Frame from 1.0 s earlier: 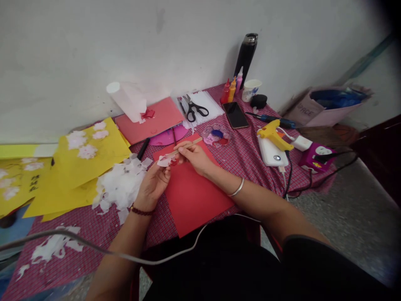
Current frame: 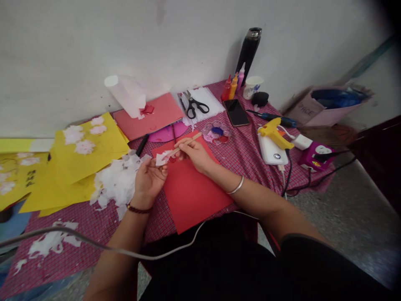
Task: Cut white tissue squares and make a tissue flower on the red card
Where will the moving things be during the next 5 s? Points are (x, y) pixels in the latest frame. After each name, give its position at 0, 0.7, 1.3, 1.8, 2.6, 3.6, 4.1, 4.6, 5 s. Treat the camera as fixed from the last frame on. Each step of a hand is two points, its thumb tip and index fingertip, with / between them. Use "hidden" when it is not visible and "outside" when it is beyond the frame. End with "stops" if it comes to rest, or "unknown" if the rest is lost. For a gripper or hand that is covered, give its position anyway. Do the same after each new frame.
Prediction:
white tissue square: (162, 159) (164, 156) (165, 146) (169, 154) stops
left hand: (153, 155)/(156, 160) (160, 157)/(157, 157) (166, 146)/(164, 147) (166, 162)/(169, 157) (166, 155)/(167, 157) (164, 159)/(166, 155) (163, 156)/(163, 158) (166, 157)/(166, 160) (164, 157)/(163, 159)
right hand: (176, 143)/(176, 147) (172, 150)/(173, 150) (178, 138)/(179, 141) (183, 137)/(182, 143) (173, 147)/(175, 152) (179, 145)/(179, 150) (178, 145)/(178, 150) stops

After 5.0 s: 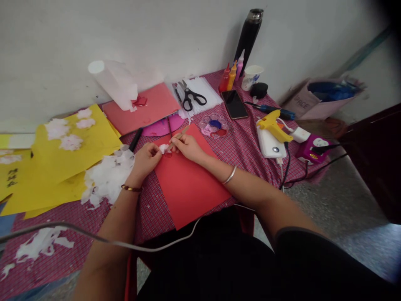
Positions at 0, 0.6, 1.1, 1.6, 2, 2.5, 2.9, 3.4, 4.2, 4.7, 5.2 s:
wooden-handled paintbrush: (179, 138) (183, 136) (180, 136) (183, 136) (184, 137) (184, 137) (186, 133) (183, 142) stops
white tissue square: hidden hidden hidden hidden hidden hidden (116, 182) (159, 151) (158, 150) (157, 151) (164, 153)
left hand: (160, 152)/(158, 154) (159, 152)/(157, 153) (158, 152)/(158, 153) (136, 143)/(138, 143) (87, 161)/(92, 169) (139, 192)/(135, 189) (122, 180)/(117, 184) (162, 151)/(159, 151) (159, 151)/(157, 152) (157, 151)/(153, 151) (163, 157)/(165, 157)
right hand: (170, 139)/(171, 144) (178, 133)/(176, 138) (174, 136)/(175, 142) (178, 133)/(178, 138) (178, 133)/(179, 138) (179, 133)/(179, 139) (178, 129)/(177, 135) (173, 143)/(172, 145) (172, 143)/(170, 145) (174, 139)/(173, 141) (172, 140)/(175, 149)

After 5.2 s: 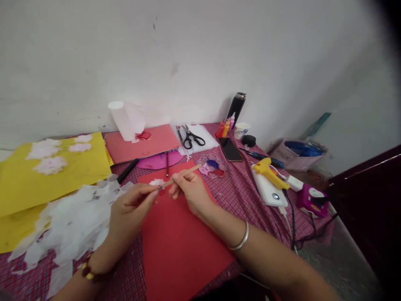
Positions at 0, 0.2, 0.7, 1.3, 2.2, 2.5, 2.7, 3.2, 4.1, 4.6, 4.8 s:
white tissue square: hidden hidden hidden hidden hidden hidden hidden (98, 252) (143, 184) (153, 187) (153, 188)
left hand: (157, 192)/(159, 192) (159, 198)/(163, 199) (151, 184)/(150, 187) (154, 184)/(153, 189) (113, 174)/(114, 176) (96, 231)/(92, 236) (106, 249)/(105, 236) (94, 251)/(102, 239) (149, 186)/(146, 185) (157, 189)/(156, 189) (156, 188)/(156, 189)
right hand: (172, 174)/(172, 184) (173, 173)/(171, 182) (174, 169)/(175, 173) (168, 176)/(168, 179) (177, 169)/(180, 173) (175, 170)/(178, 174) (175, 171)/(178, 176) (174, 171)/(178, 177) (180, 166)/(178, 169) (171, 178)/(167, 181) (169, 178)/(166, 182)

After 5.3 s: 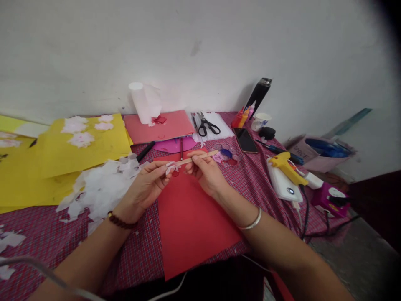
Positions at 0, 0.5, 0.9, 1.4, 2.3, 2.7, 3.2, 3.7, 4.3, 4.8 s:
wooden-handled paintbrush: (192, 160) (194, 158) (195, 157) (188, 158) (193, 158) (189, 159) (185, 164) (196, 159) (196, 161) (200, 156)
left hand: (171, 167)/(168, 165) (175, 166)/(177, 166) (165, 164)/(167, 166) (165, 167)/(169, 169) (156, 161)/(158, 161) (163, 168)/(167, 170) (162, 169)/(166, 171) (146, 160)/(148, 161) (120, 229)/(126, 224) (153, 175)/(146, 172)
right hand: (192, 156)/(189, 156) (187, 156)/(186, 159) (189, 153)/(188, 157) (182, 160)/(180, 164) (190, 153)/(190, 158) (184, 159)/(181, 163) (179, 164)/(177, 172) (194, 152)/(193, 158) (193, 156)/(190, 161) (195, 150)/(194, 155)

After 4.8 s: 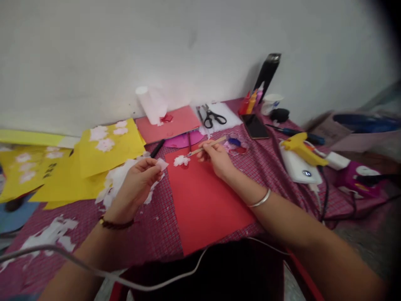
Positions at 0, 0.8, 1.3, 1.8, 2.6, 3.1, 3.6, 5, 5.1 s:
wooden-handled paintbrush: (206, 147) (201, 151) (199, 151) (205, 147) (205, 149) (201, 151) (206, 148) (203, 153) (205, 149)
white tissue square: (162, 165) (181, 160) (179, 159) (191, 149) (187, 158) (185, 159) hidden hidden hidden
white tissue square: hidden hidden hidden hidden hidden hidden hidden (150, 176) (163, 165)
left hand: (164, 167)/(159, 166) (178, 160)/(177, 162) (179, 160)/(174, 161) (188, 151)/(192, 150) (184, 158)/(184, 162) (184, 159)/(184, 162) (183, 153)/(180, 163) (153, 181)/(147, 178) (169, 171)/(164, 166)
right hand: (201, 142)/(200, 147) (194, 150)/(193, 153) (194, 149)/(194, 150) (206, 141)/(206, 145) (199, 146)/(200, 151) (195, 151)/(195, 157) (197, 149)/(196, 155) (196, 149)/(198, 155) (197, 146)/(199, 152)

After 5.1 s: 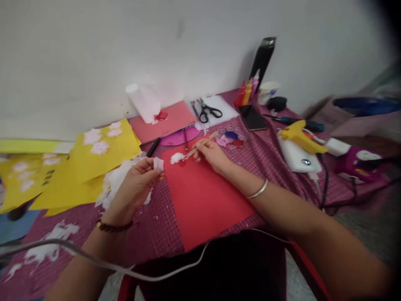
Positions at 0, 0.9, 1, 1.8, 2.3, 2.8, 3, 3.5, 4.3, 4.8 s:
wooden-handled paintbrush: (200, 145) (197, 149) (197, 149) (197, 147) (198, 147) (200, 144) (194, 148) (190, 151) (201, 147) (200, 148)
white tissue square: (159, 165) (175, 160) (175, 161) (175, 159) (182, 155) (177, 158) (176, 158) (176, 158) hidden hidden
left hand: (165, 170)/(159, 166) (179, 165)/(180, 166) (179, 166)/(180, 166) (175, 162)/(173, 164) (181, 161)/(184, 157) (176, 153)/(177, 156) (173, 157)/(176, 159) (171, 157)/(174, 160) (137, 177)/(137, 179) (134, 202)/(135, 205)
right hand: (193, 143)/(195, 148) (187, 148)/(187, 153) (187, 148)/(187, 153) (189, 145)/(189, 147) (191, 141)/(190, 154) (189, 143)/(192, 150) (186, 149)/(188, 156) (184, 153)/(184, 159) (198, 140)/(199, 146) (196, 143)/(197, 148)

